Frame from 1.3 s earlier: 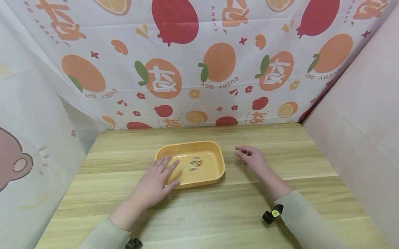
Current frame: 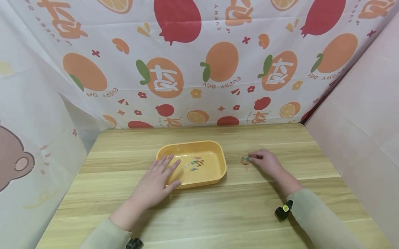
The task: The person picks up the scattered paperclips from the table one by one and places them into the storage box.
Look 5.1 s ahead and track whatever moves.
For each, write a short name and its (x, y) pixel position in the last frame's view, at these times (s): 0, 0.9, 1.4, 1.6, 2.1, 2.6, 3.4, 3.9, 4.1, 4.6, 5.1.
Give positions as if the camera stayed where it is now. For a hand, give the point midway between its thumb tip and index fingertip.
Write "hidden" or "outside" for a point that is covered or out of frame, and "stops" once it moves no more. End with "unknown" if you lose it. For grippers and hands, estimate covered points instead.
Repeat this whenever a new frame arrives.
blue paperclip: (247, 160) (247, 160) (246, 160) (246, 159) (245, 159) (245, 158) (245, 157) (248, 155) (248, 154) (244, 149) (230, 145)
right hand: (239, 158) (237, 159) (237, 160) (237, 160) (236, 160) (236, 160) (237, 158) (238, 156) (238, 155) (234, 150) (219, 146)

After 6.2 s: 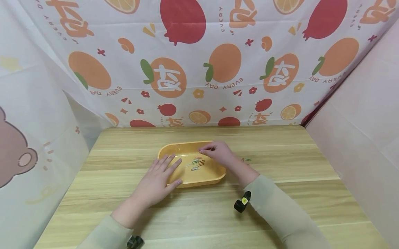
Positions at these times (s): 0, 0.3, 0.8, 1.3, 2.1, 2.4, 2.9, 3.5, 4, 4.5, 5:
blue paperclip: (200, 151) (196, 160) (196, 164) stops
right hand: (188, 152) (185, 162) (186, 166) (185, 162) (191, 152) (204, 147) (223, 151) (240, 156) (240, 156) (239, 159) (238, 160)

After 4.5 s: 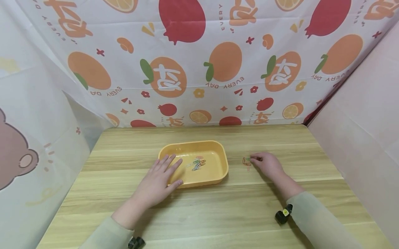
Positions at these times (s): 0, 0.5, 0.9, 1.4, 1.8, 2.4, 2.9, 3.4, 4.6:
green paperclip: (248, 160) (248, 159) (248, 159) (248, 159) (248, 159) (250, 156) (250, 153) (247, 151) (209, 149)
right hand: (240, 159) (239, 160) (239, 160) (239, 161) (240, 160) (241, 157) (240, 154) (238, 151) (198, 149)

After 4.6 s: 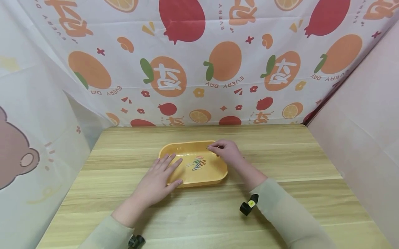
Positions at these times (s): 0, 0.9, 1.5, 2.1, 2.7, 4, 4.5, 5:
green paperclip: (208, 148) (191, 166) (186, 171) stops
right hand: (198, 149) (181, 167) (175, 174) (175, 171) (177, 163) (231, 158) (238, 160) (238, 162)

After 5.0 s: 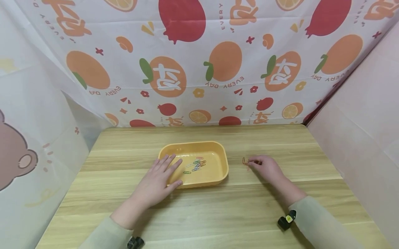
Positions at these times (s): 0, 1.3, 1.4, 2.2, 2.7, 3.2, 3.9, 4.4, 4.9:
red paperclip: (246, 164) (247, 163) (247, 163) (246, 163) (247, 163) (250, 161) (248, 155) (237, 150) (219, 148)
right hand: (238, 163) (238, 165) (238, 165) (238, 166) (239, 165) (241, 163) (239, 158) (227, 152) (208, 150)

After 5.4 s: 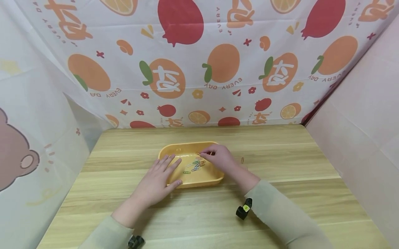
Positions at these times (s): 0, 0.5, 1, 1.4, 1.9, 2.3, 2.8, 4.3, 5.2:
red paperclip: (199, 154) (196, 162) (196, 169) (198, 171) stops
right hand: (189, 156) (186, 164) (186, 173) (187, 171) (185, 165) (190, 156) (209, 150) (237, 164) (238, 169)

